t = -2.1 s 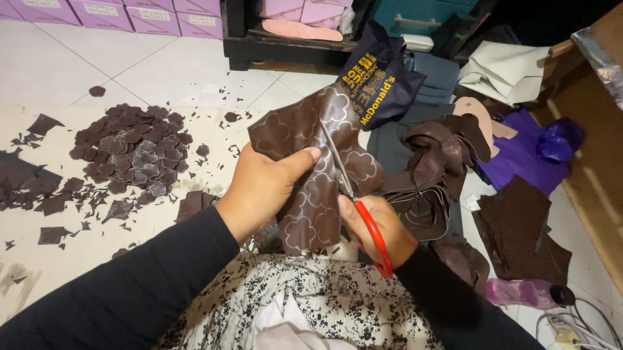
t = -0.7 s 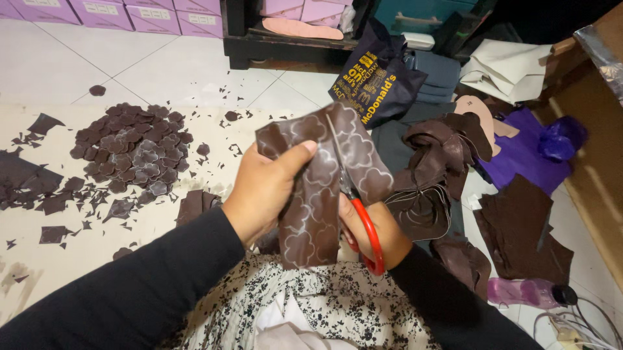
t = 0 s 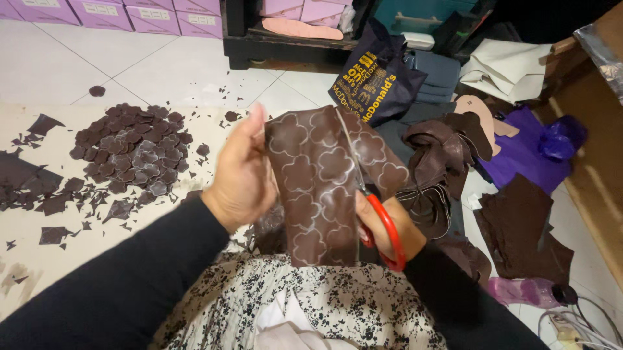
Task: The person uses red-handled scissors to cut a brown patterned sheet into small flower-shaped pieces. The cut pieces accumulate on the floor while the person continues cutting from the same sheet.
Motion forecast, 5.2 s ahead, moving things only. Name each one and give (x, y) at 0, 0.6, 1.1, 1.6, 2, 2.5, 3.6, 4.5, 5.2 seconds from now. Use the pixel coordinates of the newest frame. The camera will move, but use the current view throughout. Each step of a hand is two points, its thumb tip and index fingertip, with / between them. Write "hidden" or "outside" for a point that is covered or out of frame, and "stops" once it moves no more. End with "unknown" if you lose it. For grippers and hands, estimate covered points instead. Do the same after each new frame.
red-handled scissors: (368, 194) (360, 201) (357, 201) (353, 204) (353, 202) (350, 204) stops
left hand: (259, 106)/(304, 127) (310, 157)/(315, 160) (309, 150)/(315, 158) (308, 145)/(320, 157) (309, 151)/(317, 157) (308, 156)/(319, 160) stops
right hand: (356, 197)/(364, 230) (344, 206)/(335, 166) (341, 208)/(335, 170) (338, 208)/(331, 172) (337, 208)/(330, 170) (336, 210)/(324, 179) (329, 214)/(320, 184) (331, 212)/(318, 188) (329, 211)/(334, 228)

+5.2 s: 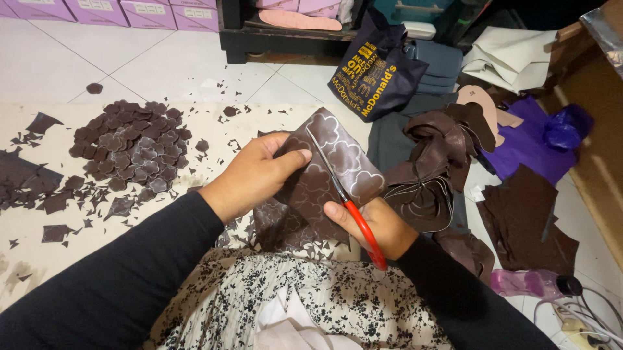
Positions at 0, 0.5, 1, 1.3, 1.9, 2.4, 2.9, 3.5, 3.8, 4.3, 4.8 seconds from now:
right hand: (329, 205)/(334, 222) (329, 207)/(350, 236) (329, 206)/(322, 203) (329, 206)/(347, 233) (327, 205)/(337, 225) (327, 209)/(317, 188) (325, 209)/(315, 178) (325, 209)/(317, 178) (325, 209)/(316, 176) (337, 208)/(350, 241) (342, 214)/(353, 242)

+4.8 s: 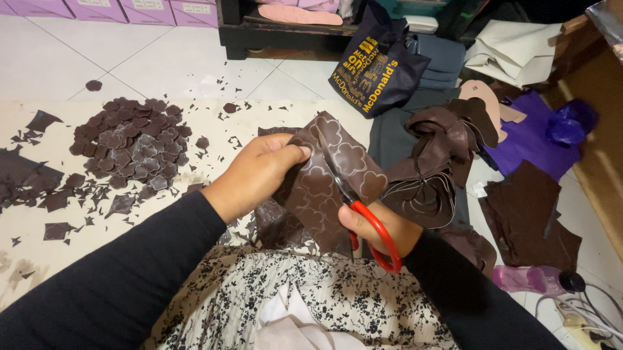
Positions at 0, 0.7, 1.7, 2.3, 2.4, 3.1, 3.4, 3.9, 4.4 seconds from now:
red-handled scissors: (353, 201) (353, 200) (354, 199) (358, 201) (357, 201) (354, 211) (352, 210) (354, 198) (435, 151)
brown flower-patterned sheet: (326, 179) (328, 177) (327, 184) (317, 186) (314, 189) (313, 219) (312, 219) (316, 249) (293, 188)
left hand: (305, 149)/(319, 161) (304, 149)/(314, 162) (310, 155)/(320, 169) (310, 163)/(328, 124) (308, 163)/(326, 128) (317, 181)/(337, 160) (318, 188)/(336, 162) (333, 224)/(353, 198) (287, 161)/(301, 144)
right hand: (343, 211)/(354, 239) (339, 205)/(328, 168) (340, 203)/(334, 207) (350, 205)/(353, 226) (348, 208)/(349, 227) (348, 220)/(340, 222) (344, 221)/(347, 232) (345, 211)/(352, 229) (403, 152)/(393, 162)

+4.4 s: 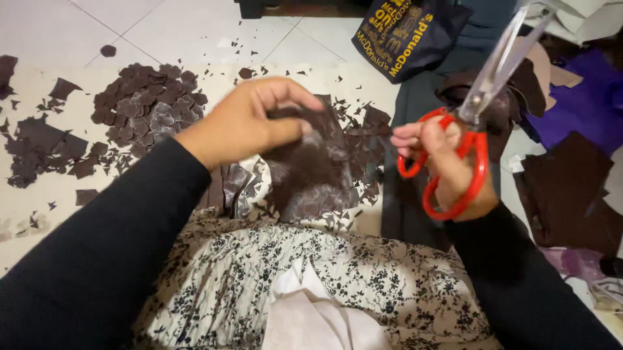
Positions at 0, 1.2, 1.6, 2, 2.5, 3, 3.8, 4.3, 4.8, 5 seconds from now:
red-handled scissors: (469, 122) (360, 141) (396, 108) (403, 120) (403, 104) (404, 92) (388, 141) (402, 145) (404, 135) (404, 136)
brown flower-patterned sheet: (310, 160) (317, 159) (338, 136) (347, 146) (338, 113) (322, 90) (327, 22) (361, 24) (350, 2) outside
narrow brown patterned strip: hidden hidden (239, 141) (234, 181) (191, 151) stops
left hand: (303, 131)/(318, 113) (310, 112)/(321, 101) (244, 128)/(248, 133) (228, 175)/(231, 165) (271, 80)/(295, 98) (311, 142)/(315, 142) (357, 85)/(349, 58) (383, 90)/(381, 65) (378, 74)/(374, 48) (374, 75)/(370, 47)
right hand: (432, 123)/(419, 133) (336, 157)/(351, 151) (363, 136)/(378, 134) (372, 146)/(387, 146) (370, 128)/(382, 122) (357, 110)/(370, 109) (361, 157)/(368, 161) (386, 147)/(383, 164) (393, 136)/(393, 168) (391, 134)/(392, 166)

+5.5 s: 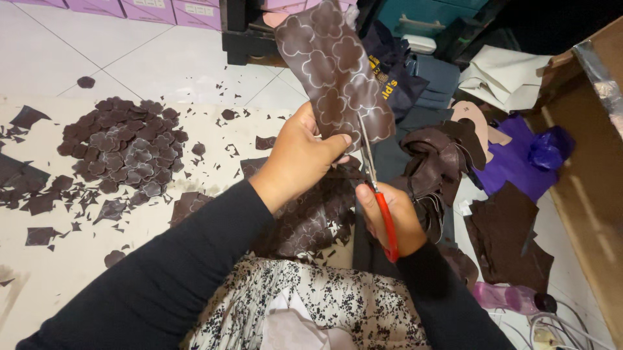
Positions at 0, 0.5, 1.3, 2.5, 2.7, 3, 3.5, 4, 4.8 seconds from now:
brown flower-patterned sheet: (334, 78) (341, 92) (345, 103) (351, 117) (349, 114) (346, 115) (353, 123) (347, 123) (346, 127)
right hand: (362, 189)/(366, 211) (360, 188)/(366, 211) (358, 188)/(363, 214) (361, 187)/(356, 211) (361, 186)/(366, 215) (354, 186)/(362, 215) (351, 201)/(354, 215) (346, 197)/(352, 207) (349, 194)/(349, 209)

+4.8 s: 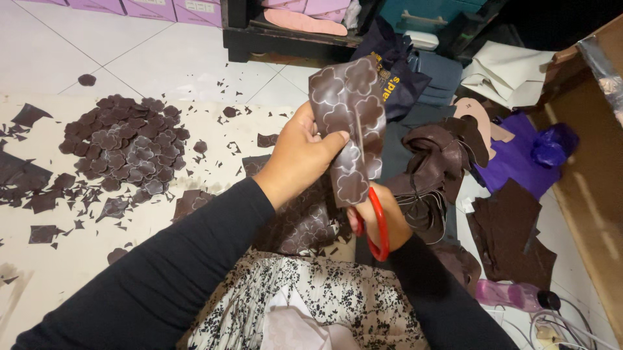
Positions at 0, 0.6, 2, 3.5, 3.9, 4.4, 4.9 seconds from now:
red-handled scissors: (368, 183) (366, 184) (369, 181) (362, 180) (366, 181) (367, 179) (354, 180)
brown flower-patterned sheet: (349, 124) (345, 124) (349, 115) (341, 115) (345, 122) (345, 123) (335, 128)
left hand: (345, 135)/(344, 109) (339, 133)/(338, 109) (343, 131)/(341, 107) (333, 124)/(328, 102) (341, 129)/(335, 103) (342, 134)/(337, 106) (334, 130)/(330, 106)

